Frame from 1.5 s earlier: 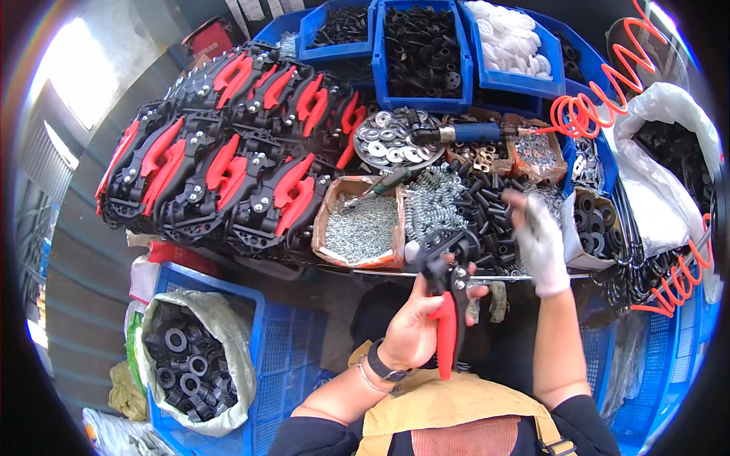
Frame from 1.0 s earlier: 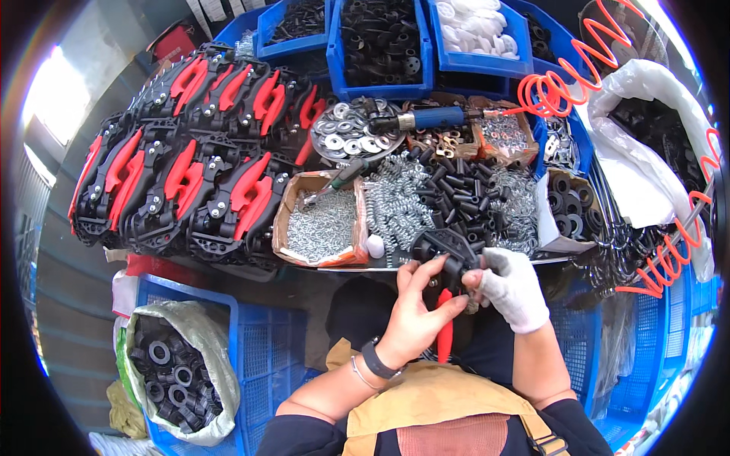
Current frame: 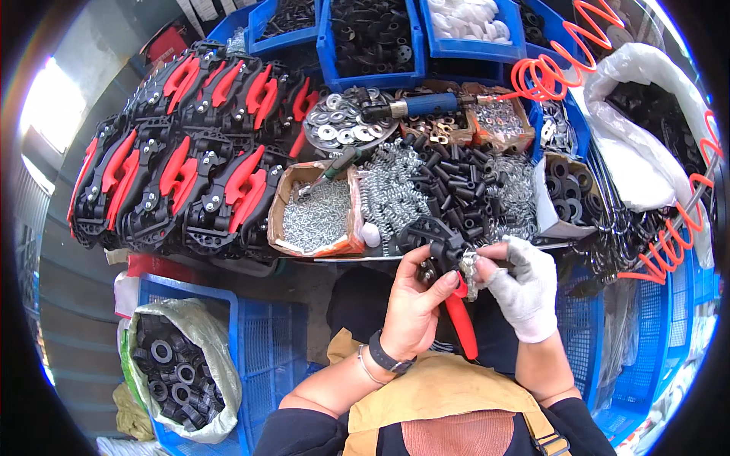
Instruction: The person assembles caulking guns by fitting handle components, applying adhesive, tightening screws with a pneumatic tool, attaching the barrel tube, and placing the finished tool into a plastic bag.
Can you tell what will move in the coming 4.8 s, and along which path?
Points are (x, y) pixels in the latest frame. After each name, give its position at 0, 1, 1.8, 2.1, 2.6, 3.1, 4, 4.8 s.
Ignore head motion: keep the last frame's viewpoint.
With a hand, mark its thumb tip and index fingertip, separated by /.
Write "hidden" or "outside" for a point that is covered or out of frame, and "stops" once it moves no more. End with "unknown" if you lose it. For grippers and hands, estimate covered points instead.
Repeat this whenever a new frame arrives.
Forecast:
black and red caulking gun handle: (448, 264) (433, 265) (457, 271) (465, 268) (484, 287) (500, 335) (372, 229) (541, 283)
small metal release plate: hidden hidden (530, 242) (498, 290) (507, 311) (503, 334) hidden (555, 276)
left hand: (451, 276)/(435, 246) (439, 261)/(440, 240) (451, 263)/(465, 247) (467, 278)/(469, 255) (496, 319)/(480, 265) (508, 344)/(515, 317) (365, 216)/(395, 209) (557, 288)/(556, 260)
right hand: (480, 264)/(482, 255) (516, 190)/(514, 184) (522, 262)/(531, 231) (507, 316)/(506, 305) (507, 324)/(506, 296) (512, 347)/(514, 316) (650, 235)/(651, 235) (607, 433)/(603, 434)

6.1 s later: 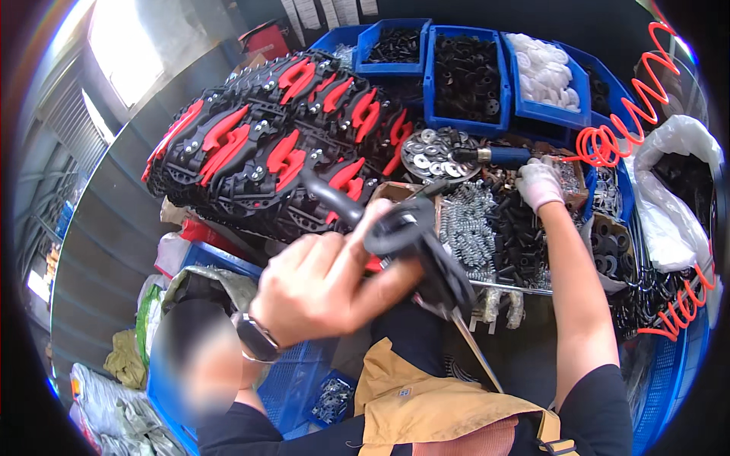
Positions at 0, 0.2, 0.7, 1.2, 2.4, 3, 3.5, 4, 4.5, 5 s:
black and red caulking gun handle: (420, 256) (483, 256) (600, 222) (574, 278) (502, 330) stops
long steel plunger rod: (470, 342) (504, 355) (584, 349) (561, 355) hidden hidden hidden hidden hidden hidden
small white glue bottle: (449, 254) (449, 254) (449, 254) (449, 254) (449, 254) (449, 254) (449, 254) (449, 254) (451, 251) (498, 259)
black ribbed barrel cap: hidden hidden hidden hidden hidden hidden (218, 281) (508, 305) stops
small steel coil spring: hidden hidden hidden hidden (474, 207) (514, 307) (503, 306) (503, 306) hidden hidden
left hand: (369, 266)/(403, 252) (471, 321)/(495, 256) (589, 263)/(610, 239) (554, 311)/(566, 302) (218, 305)/(217, 302) (219, 319)/(209, 314) (230, 283)/(205, 273) (508, 325)/(498, 277) (443, 108)/(430, 93) (478, 100)/(470, 95)
right hand: (520, 182)/(524, 176) (536, 170)/(540, 167) (637, 254)/(635, 238) (570, 335)/(563, 309) (467, 214)/(479, 212) (513, 310)/(517, 291) (603, 258)/(612, 252) (534, 325)/(536, 317) (458, 267)/(454, 244) (495, 278)/(496, 252)

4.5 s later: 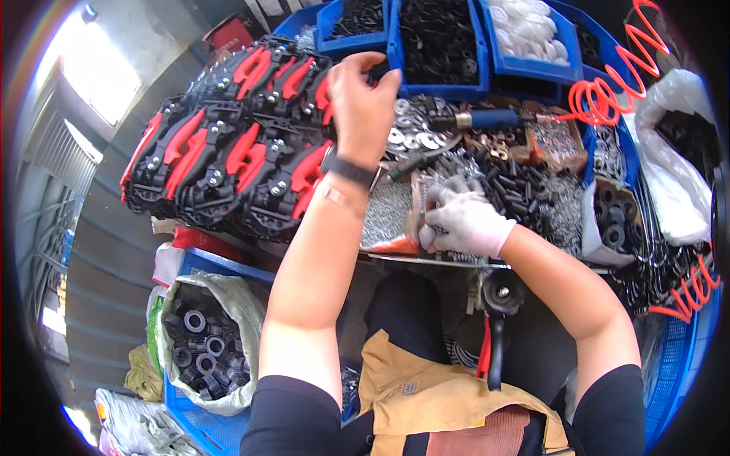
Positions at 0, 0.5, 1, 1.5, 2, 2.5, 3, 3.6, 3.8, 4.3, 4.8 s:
small white glue bottle: (428, 235) (475, 245) (526, 273) (550, 256) (529, 293) (529, 304) (528, 307) (523, 315) (512, 267) (426, 239) (427, 239)
black perforated retaining disc: hidden hidden hidden (480, 113) (493, 307) (494, 318) (493, 320) (484, 312) (478, 308) (460, 308) (517, 293)
left hand: (396, 78)/(380, 63) (446, 63)/(437, 60) (453, 67)/(436, 65) (475, 114)/(467, 105) (498, 329)/(491, 287) (490, 336)/(491, 298) (487, 337)/(490, 303) (481, 312)/(487, 306) (472, 309)/(480, 302) (457, 313)/(459, 293) (513, 300)/(518, 278)
right hand: (440, 250)/(433, 225) (478, 263)/(476, 234) (514, 295)/(516, 265) (537, 268)/(546, 248) (540, 288)/(540, 279) (541, 302)/(540, 298) (542, 307)/(540, 303) (538, 311)/(539, 306) (510, 281)/(514, 252) (438, 235)/(431, 205) (480, 127)/(469, 102)

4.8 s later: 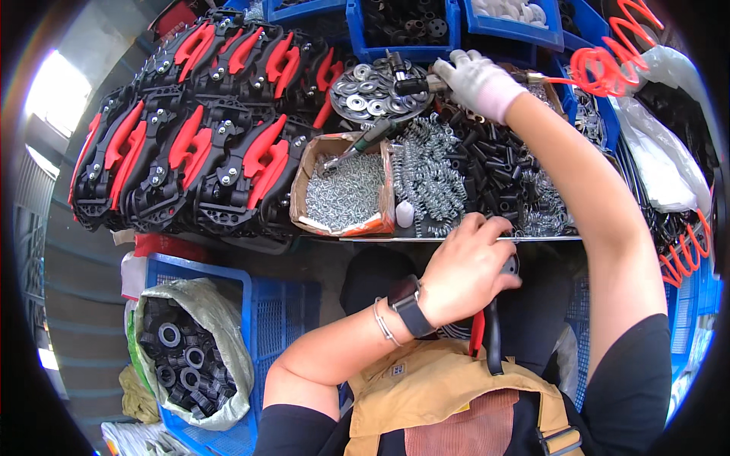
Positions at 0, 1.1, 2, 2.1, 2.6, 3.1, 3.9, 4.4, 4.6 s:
blue pneumatic ratchet wrench: (459, 81) (565, 275) (568, 270) (567, 273) (556, 307) (556, 280) (465, 84) (458, 77) (458, 77)
black perforated retaining disc: (509, 264) hidden hidden hidden hidden hidden hidden (499, 268) (492, 265)
left hand: (505, 272)/(509, 248) (497, 290)/(501, 234) (517, 294)/(487, 250) (514, 300)/(485, 247) (521, 277)/(488, 250) (509, 285)/(496, 242) (521, 271)/(516, 236) (519, 274)/(515, 239) (506, 267)/(506, 241)
right hand: (452, 88)/(439, 63) (552, 299)/(548, 257) (557, 293)/(551, 265) (557, 293)/(553, 268) (528, 318)/(552, 279) (545, 296)/(541, 258) (437, 95)/(414, 72) (480, 286)/(476, 271) (436, 269)/(430, 252)

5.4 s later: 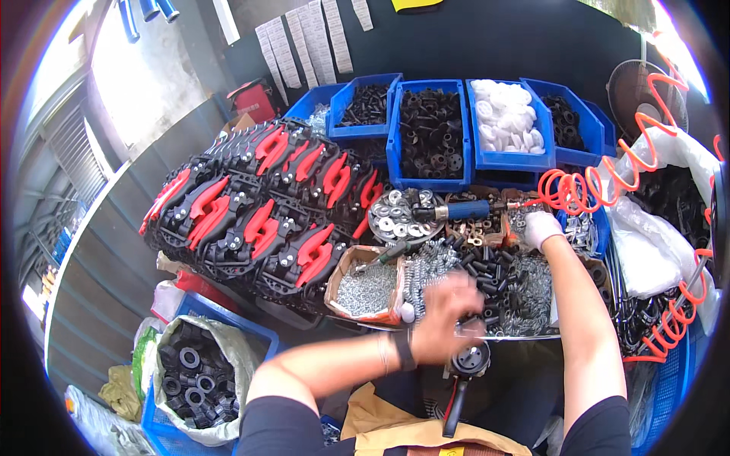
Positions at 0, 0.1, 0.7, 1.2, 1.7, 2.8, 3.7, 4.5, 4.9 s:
white plastic plunger disc: hidden hidden (494, 110) hidden hidden (475, 354) (473, 342) (467, 350) (477, 352)
flat steel washer: hidden hidden hidden hidden (384, 204) hidden (474, 342) (476, 348) (477, 352)
small steel nut: hidden hidden hidden hidden hidden (534, 201) (481, 341) (479, 348) (477, 352)
left hand: (484, 318)/(482, 294) (494, 198)/(498, 186) (489, 123)/(497, 118) (390, 221)/(383, 212) (381, 218)/(374, 213) (476, 369)/(476, 337) (484, 355)/(459, 309) (477, 356)/(462, 307) (483, 365)/(478, 321)
right hand: (532, 228)/(532, 226) (536, 227)/(536, 225) (476, 361)/(480, 356) (470, 363)/(487, 351) (506, 344)/(491, 340) (536, 212)/(535, 209) (485, 362)/(482, 344) (493, 365)/(480, 352) (491, 350)/(497, 333)

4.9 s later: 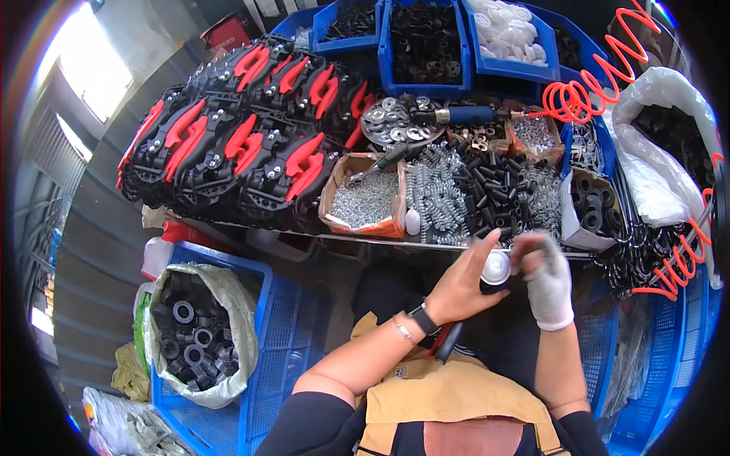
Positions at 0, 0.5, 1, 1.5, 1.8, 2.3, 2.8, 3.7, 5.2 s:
black and red caulking gun handle: (470, 306) (432, 205) (482, 244) (440, 206) (464, 246) (523, 303) (496, 307) (529, 311) (479, 254)
long steel plunger rod: hidden (510, 264) (431, 158) (331, 172) (391, 208) (469, 234) (447, 256) (453, 272) (468, 228)
black ribbed barrel cap: (494, 277) (414, 131) (465, 203) (386, 174) (424, 220) (511, 270) (468, 279) (502, 305) (467, 217)
white plastic plunger disc: (495, 267) (364, 78) (292, 4) (171, 145) (220, 127) (351, 110) (394, 89) (260, 112) (445, 96)
black plastic handle cover: hidden hidden hidden hidden (679, 136) (551, 311) (476, 324) (524, 326) (471, 274)
left hand: (500, 284)/(497, 229) (366, 164)/(396, 122) (500, 287)/(479, 264) (493, 240)/(490, 234) (502, 279)/(502, 279) (528, 329)/(515, 347) (513, 335)/(518, 295) (516, 358)/(532, 313) (379, 210)/(375, 205)
right hand: (511, 264)/(515, 245) (534, 316)/(529, 321) (534, 321)/(517, 304) (658, 140)/(660, 142) (675, 139)/(674, 135) (563, 304)/(585, 285) (522, 397)/(526, 390) (535, 357)/(563, 329) (590, 315)/(609, 309)

